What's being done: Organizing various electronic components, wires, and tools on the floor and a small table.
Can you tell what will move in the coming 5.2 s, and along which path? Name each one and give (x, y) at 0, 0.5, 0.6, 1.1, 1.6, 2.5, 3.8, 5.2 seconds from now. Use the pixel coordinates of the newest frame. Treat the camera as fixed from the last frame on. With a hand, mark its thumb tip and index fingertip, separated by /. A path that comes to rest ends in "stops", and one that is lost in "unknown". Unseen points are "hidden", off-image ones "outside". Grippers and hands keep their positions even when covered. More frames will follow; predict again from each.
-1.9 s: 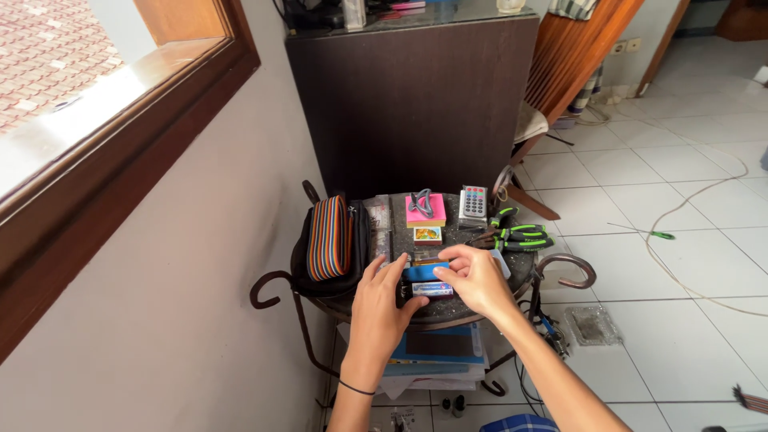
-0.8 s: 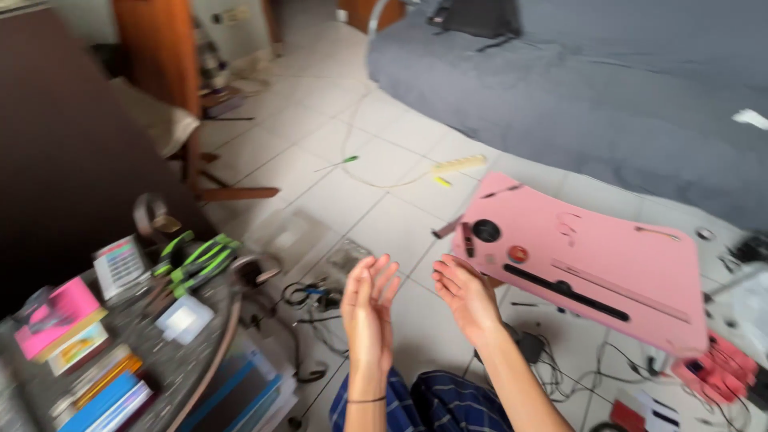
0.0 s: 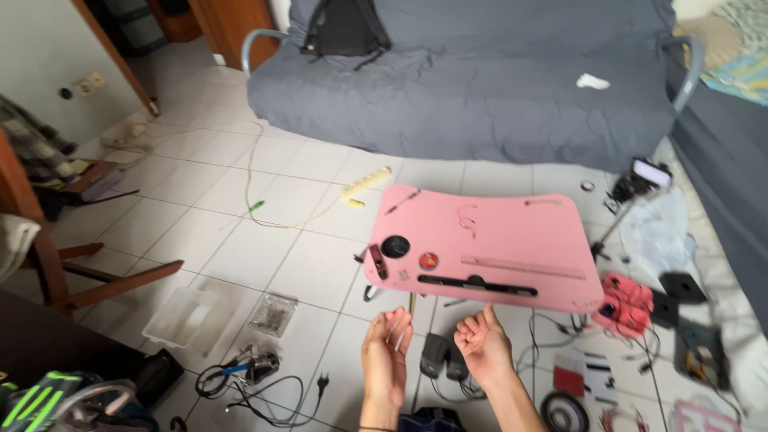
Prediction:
clear container with pink-trimmed lid: (708, 420) (708, 420) (708, 420) (708, 420) (708, 420) outside outside outside
coil of red wires: (624, 424) (624, 424) (624, 424) (624, 424) (624, 424) (624, 424) (629, 427) outside
left hand: (379, 317)/(392, 313) (406, 281)/(414, 280) (419, 285)/(426, 284) (447, 278)/(453, 284) (474, 355)/(472, 344) outside/(596, 400) outside/(612, 430) outside
right hand: (493, 305)/(486, 331) (464, 226)/(464, 231) (495, 214)/(494, 227) (581, 264)/(592, 258) (594, 359)/(602, 347) outside outside outside

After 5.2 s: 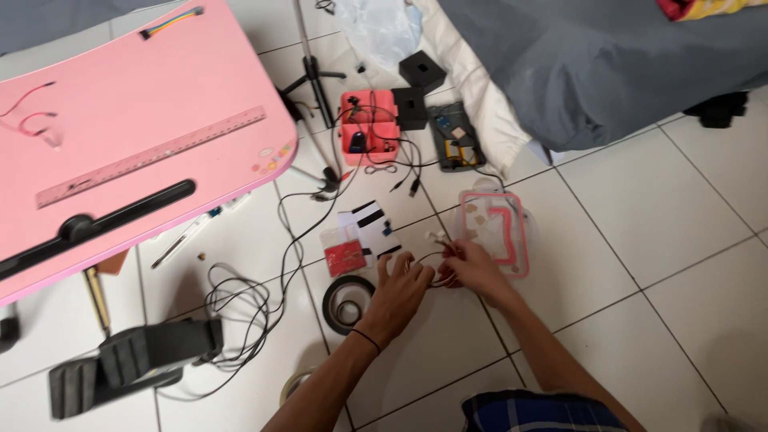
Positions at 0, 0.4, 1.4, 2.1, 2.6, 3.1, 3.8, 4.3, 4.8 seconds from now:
coil of red wires: (440, 262) (498, 235) (495, 218) stops
white card with black strips and blue chip: (376, 229) (376, 229) (375, 230) (428, 241) (437, 246) (435, 244) (436, 243) (433, 230) (443, 241)
large black tape roll: (349, 305) (349, 305) (366, 297) (337, 323) stops
left hand: (418, 283)/(424, 277) (489, 264)/(492, 226) (385, 313)/(371, 270) (421, 277)/(414, 241) (439, 281)/(437, 258) (440, 281)/(434, 251) (402, 278)/(396, 264) (457, 267)/(446, 243) (448, 262)/(430, 226)
right hand: (447, 258)/(444, 259) (510, 229)/(505, 218) (392, 250)/(411, 241) (447, 261)/(461, 261) (528, 255)/(538, 246) (525, 232)/(535, 220) (440, 220)/(435, 209) (439, 220)/(439, 216) (442, 252)/(440, 237)

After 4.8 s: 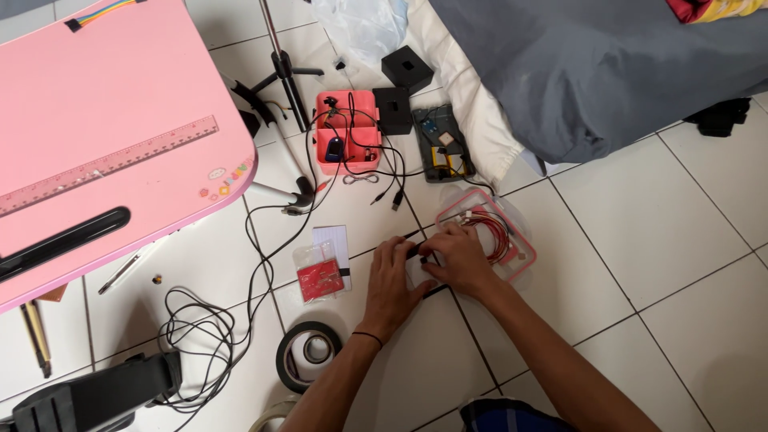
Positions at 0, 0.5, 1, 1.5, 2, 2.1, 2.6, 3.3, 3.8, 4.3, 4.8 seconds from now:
white card with one black strip: (332, 247) (332, 247) (332, 247) (332, 247) (332, 247) (332, 247) (340, 260) (382, 273) (382, 273) (388, 276) (384, 271)
red circuit board in clear bag: (318, 276) (318, 276) (318, 276) (318, 276) (309, 273) (322, 272) (319, 280) (368, 296) (386, 296) (548, 244) (520, 262)
left hand: (431, 283)/(412, 244) (436, 293)/(406, 242) (430, 284)/(403, 239) (431, 294)/(400, 243) (370, 274)/(333, 246) (346, 278)/(294, 253) (320, 278)/(299, 262) (364, 288)/(363, 288) (379, 291)/(364, 278) (411, 313)/(383, 290) (465, 329)/(459, 288)
right hand: (425, 270)/(423, 254) (441, 279)/(438, 265) (427, 262)/(427, 246) (422, 258)/(420, 249) (404, 263)/(401, 254) (381, 278)/(377, 261) (351, 263)/(344, 235) (417, 279)/(416, 263) (402, 315)/(411, 293) (552, 255)/(547, 256) (531, 276)/(524, 277)

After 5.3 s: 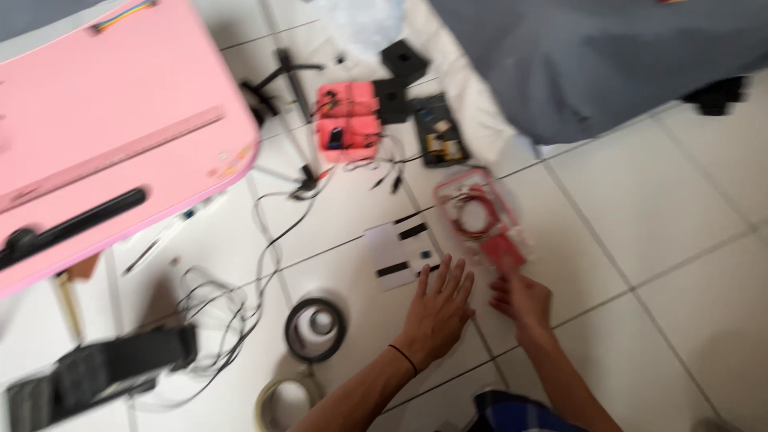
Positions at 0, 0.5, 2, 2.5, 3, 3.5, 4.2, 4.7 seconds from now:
large black tape roll: (316, 330) (307, 333) (298, 262) (322, 283) (332, 290) stops
small nested tape rolls: (320, 323) (320, 323) (314, 237) (336, 284) stops
beige tape roll: (289, 403) (276, 417) (330, 379) (330, 379) (330, 379) (367, 346) (373, 327) (366, 332)
left hand: (472, 313)/(468, 274) (280, 380)/(251, 364) (296, 262)/(290, 251) (322, 280)/(315, 267) (320, 288)/(307, 287) (347, 355)/(336, 339) (350, 345)/(349, 324) (307, 311)/(313, 306)
right hand: (508, 263)/(498, 278) (320, 325)/(334, 306) (336, 259)/(329, 235) (371, 283)/(370, 268) (368, 304)/(376, 282) (378, 344)/(380, 319) (387, 322)/(390, 310) (383, 254)/(386, 251)

